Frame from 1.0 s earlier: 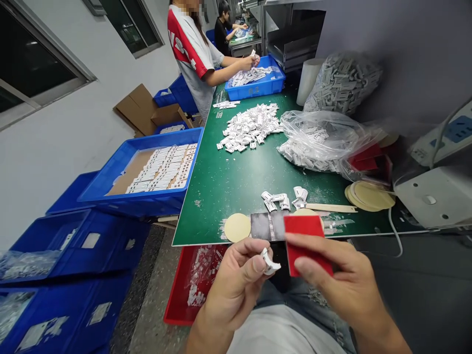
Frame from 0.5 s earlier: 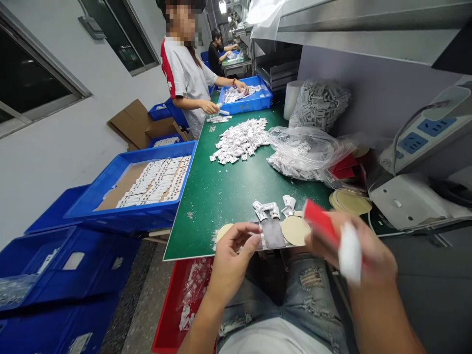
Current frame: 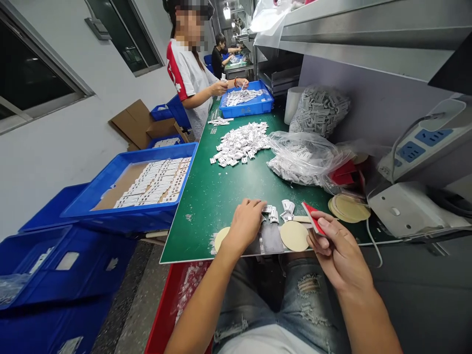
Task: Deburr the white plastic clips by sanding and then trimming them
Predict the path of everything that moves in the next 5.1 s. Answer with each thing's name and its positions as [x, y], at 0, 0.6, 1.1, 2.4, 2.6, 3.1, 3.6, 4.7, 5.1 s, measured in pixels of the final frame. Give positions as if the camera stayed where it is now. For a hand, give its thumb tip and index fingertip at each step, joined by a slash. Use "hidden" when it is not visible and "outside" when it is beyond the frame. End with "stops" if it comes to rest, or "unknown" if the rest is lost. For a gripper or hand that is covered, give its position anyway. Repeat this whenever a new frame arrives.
red-backed sanding pad: [314, 219] [298, 248] [269, 291] [290, 227] [292, 236] [275, 239] [283, 248] [285, 232] [275, 222]
white plastic clip: [255, 217] [253, 222] [258, 258] [260, 275] [257, 268] [255, 264] [250, 268] [264, 284] [255, 294]
left hand: [260, 213]/[269, 205] [254, 222]/[255, 219] [254, 251]/[259, 249] [254, 269]/[247, 265] [252, 265]/[247, 260] [246, 270]/[239, 266] [243, 270]/[238, 266] [251, 309]/[252, 307] [229, 339]/[239, 324]
right hand: [319, 220]/[311, 217] [306, 258]/[292, 254] [274, 263]/[265, 236] [284, 222]/[275, 216] [299, 232]/[288, 225] [277, 244]/[266, 231] [270, 266]/[261, 256] [294, 259]/[271, 234] [279, 234]/[266, 222]

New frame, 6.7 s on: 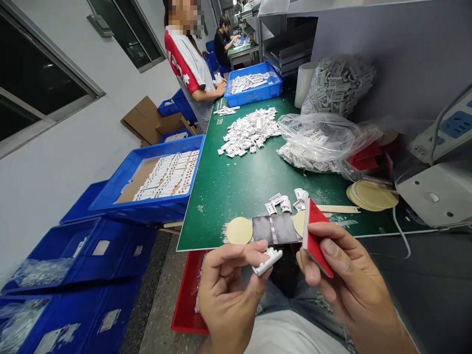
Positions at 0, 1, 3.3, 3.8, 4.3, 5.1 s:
red-backed sanding pad: [317, 237] [288, 217] [280, 243] [283, 220] [294, 246] [305, 234]
white plastic clip: [268, 261] [267, 305] hidden [241, 286] [255, 269] [260, 252]
left hand: [265, 265]/[241, 250] [266, 305]/[237, 296] unknown
right hand: [324, 241]/[307, 228] [295, 229]/[284, 219] [275, 256]/[272, 236] [276, 236]/[271, 222] [271, 274]/[261, 258] [297, 242]/[287, 235]

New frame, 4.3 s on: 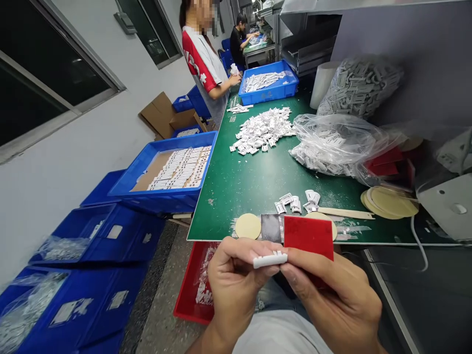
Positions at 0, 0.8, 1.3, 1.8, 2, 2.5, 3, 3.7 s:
red-backed sanding pad: [309, 242] [318, 233] [337, 238] [364, 225] [366, 244] [340, 242] [399, 252] [375, 247]
white plastic clip: [270, 260] [272, 246] [284, 246] [273, 246] [348, 159] hidden hidden hidden
left hand: [276, 265]/[256, 263] [270, 252]/[263, 230] [271, 251]/[253, 235] [273, 266]/[247, 274] [334, 159]/[340, 153] [338, 216]/[331, 227] [332, 196]/[327, 189] [290, 232]/[291, 232]
right hand: [283, 267]/[276, 250] [310, 240]/[299, 233] [334, 249]/[327, 231] [361, 223]/[348, 211] [371, 241]/[366, 218] [339, 249]/[340, 217] [400, 248]/[387, 222] [385, 271]/[371, 233]

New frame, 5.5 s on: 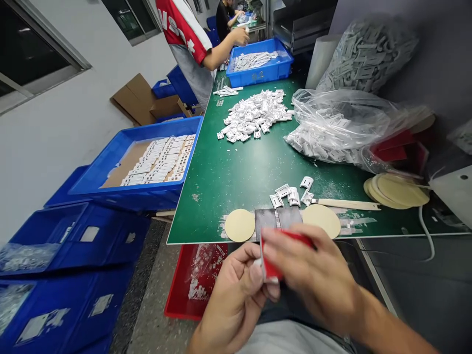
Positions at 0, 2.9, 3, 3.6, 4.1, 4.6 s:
red-backed sanding pad: [284, 254] hidden hidden [294, 212] [288, 235] [305, 235]
white plastic clip: [260, 267] [261, 245] [261, 246] [261, 254] [264, 261] [263, 262]
left hand: [262, 264]/[263, 259] [257, 248]/[252, 240] [258, 250]/[252, 242] [257, 259]/[257, 250] [258, 264]/[255, 254] [261, 264]/[256, 255]

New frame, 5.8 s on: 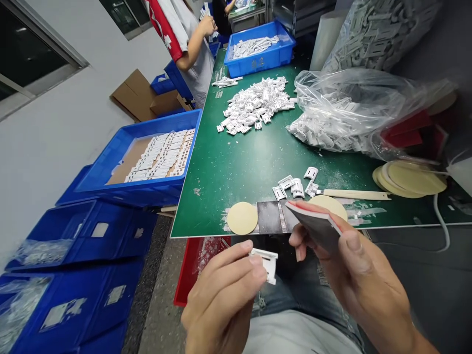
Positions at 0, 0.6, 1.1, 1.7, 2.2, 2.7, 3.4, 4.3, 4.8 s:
red-backed sanding pad: [317, 226] [315, 212] [312, 233] [301, 212] [303, 248] [281, 262] [424, 260] [424, 272] [341, 214]
white plastic clip: [264, 265] [264, 267] [237, 259] [261, 280] [246, 247] hidden hidden hidden hidden
white plastic clip: [311, 173] [311, 173] [311, 173] [311, 173] [311, 173] [311, 173] [311, 173] [308, 231] [263, 282]
left hand: [260, 276]/[262, 275] [256, 290]/[268, 284] [235, 254]/[233, 235] [257, 262]/[266, 251] [243, 250]/[243, 232] unknown
right hand: [343, 235]/[298, 209] [312, 238]/[296, 215] [325, 263]/[309, 221] [302, 247]/[292, 220] [313, 277]/[299, 237] [283, 303]/[277, 282] [465, 290]/[413, 247] [461, 298]/[413, 243] [347, 229]/[331, 200]

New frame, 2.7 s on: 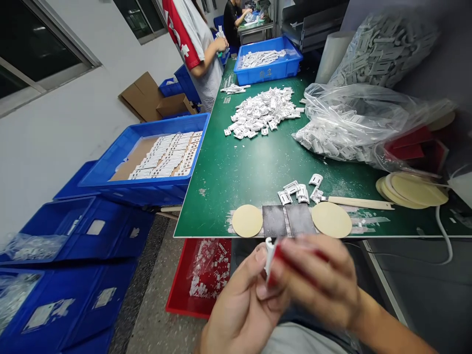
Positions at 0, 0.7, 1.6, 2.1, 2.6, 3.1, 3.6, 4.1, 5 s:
red-backed sanding pad: [291, 264] [431, 269] [433, 278] [350, 219] [291, 250] [295, 240] [342, 236] [344, 257] [325, 231]
white plastic clip: [316, 180] [316, 180] [317, 234] [276, 281] [279, 241] [279, 255] [273, 250] [287, 262] [286, 271]
right hand: [293, 305]/[289, 282] [471, 299]/[420, 255] [469, 305]/[422, 249] [356, 234]/[340, 206] [307, 267]/[300, 239] [314, 253]/[295, 231] [371, 227]/[316, 223] [365, 258]/[318, 232] [316, 219]/[308, 218]

